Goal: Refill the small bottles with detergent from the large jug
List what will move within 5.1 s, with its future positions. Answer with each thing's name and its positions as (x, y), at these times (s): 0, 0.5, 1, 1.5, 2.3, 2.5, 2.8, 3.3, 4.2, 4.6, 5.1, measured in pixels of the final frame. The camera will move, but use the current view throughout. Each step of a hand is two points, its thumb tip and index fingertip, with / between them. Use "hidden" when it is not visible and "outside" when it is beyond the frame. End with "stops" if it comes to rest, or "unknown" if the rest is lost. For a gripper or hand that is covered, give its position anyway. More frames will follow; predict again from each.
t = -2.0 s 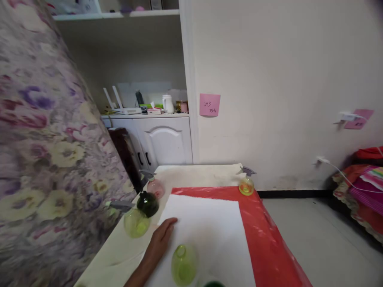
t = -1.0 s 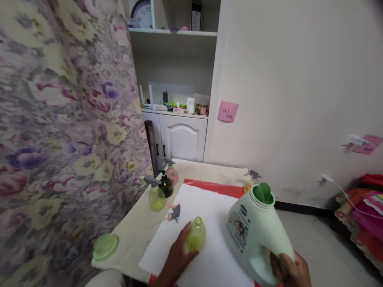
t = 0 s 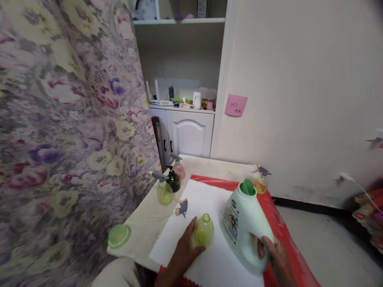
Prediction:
large pale green detergent jug: (245, 229) (244, 228) (250, 225) (247, 230) (255, 231) (254, 232) (250, 230) (245, 223) (242, 219) stops
left hand: (202, 248)/(195, 219) (201, 249)/(196, 220) (198, 249)/(196, 221) (199, 250)/(194, 225) (208, 219)/(210, 212) (210, 217)/(213, 210) stops
right hand: (262, 236)/(262, 256) (261, 234)/(262, 254) (267, 234)/(268, 255) (263, 237)/(264, 258) (269, 237)/(268, 238) (266, 238)/(269, 240) (260, 234)/(266, 237) (254, 232)/(264, 233) (253, 226)/(261, 224) stops

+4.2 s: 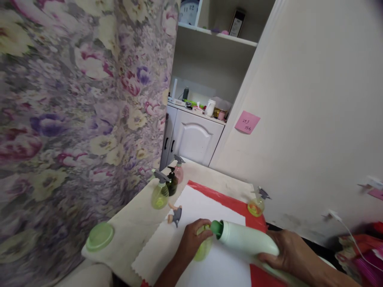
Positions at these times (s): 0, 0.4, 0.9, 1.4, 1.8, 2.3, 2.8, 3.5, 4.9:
large pale green detergent jug: (247, 243) (246, 242) (248, 241) (248, 238) (247, 238) (248, 237) stops
right hand: (260, 254)/(267, 252) (259, 253)/(267, 251) (260, 251)/(267, 249) (263, 249)/(267, 247) (260, 249)/(267, 248) (261, 251)/(268, 247) (260, 249)/(268, 246) (263, 249)/(268, 246) (259, 248)/(267, 243)

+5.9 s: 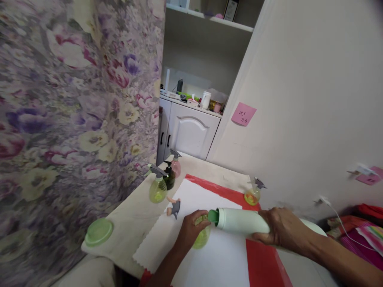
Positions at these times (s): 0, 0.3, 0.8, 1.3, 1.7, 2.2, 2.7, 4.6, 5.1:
large pale green detergent jug: (245, 222) (246, 222) (246, 222) (247, 222) (247, 221) (247, 222) (247, 223) (225, 211) (225, 211)
left hand: (209, 222)/(210, 215) (209, 221)/(210, 215) (209, 222)/(210, 216) (208, 222)/(210, 216) (208, 222)/(210, 215) (209, 221)/(210, 216) (208, 222)/(209, 215) (201, 245)/(198, 213) (200, 255)/(198, 223)
right hand: (255, 233)/(263, 229) (256, 233)/(263, 229) (255, 233)/(263, 229) (255, 233)/(263, 228) (254, 234)/(262, 227) (254, 233)/(264, 228) (255, 235)/(262, 230) (246, 243)/(244, 237) unknown

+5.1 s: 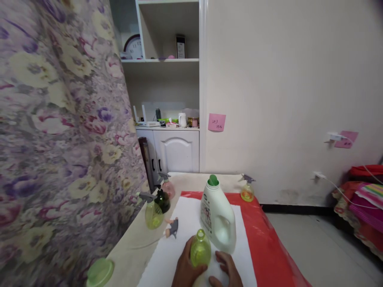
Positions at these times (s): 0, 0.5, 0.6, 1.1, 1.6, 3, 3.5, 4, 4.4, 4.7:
small yellow-green translucent bottle: (200, 250) (203, 261) (203, 262) (203, 262) (203, 262) (206, 267) stops
grey and peach spray trigger head: (172, 228) (172, 228) (172, 228) (172, 227) (178, 217) (203, 236) (203, 233) (204, 233) (205, 236) (203, 233)

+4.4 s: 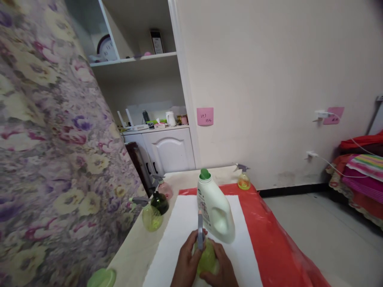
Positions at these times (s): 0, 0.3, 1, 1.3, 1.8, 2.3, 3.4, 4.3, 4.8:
left hand: (204, 244)/(205, 230) (203, 244)/(202, 232) (202, 240)/(204, 231) (200, 240)/(204, 227) (199, 239)/(203, 229) (198, 238)/(201, 223) (203, 240)/(202, 230) (198, 238)/(204, 227) unknown
right hand: (207, 276)/(208, 239) (208, 276)/(207, 239) (203, 277)/(206, 239) (205, 275)/(207, 239) (204, 272)/(208, 236) (202, 241)/(203, 229) (201, 243)/(200, 234) (198, 241)/(192, 235) (195, 245)/(197, 233)

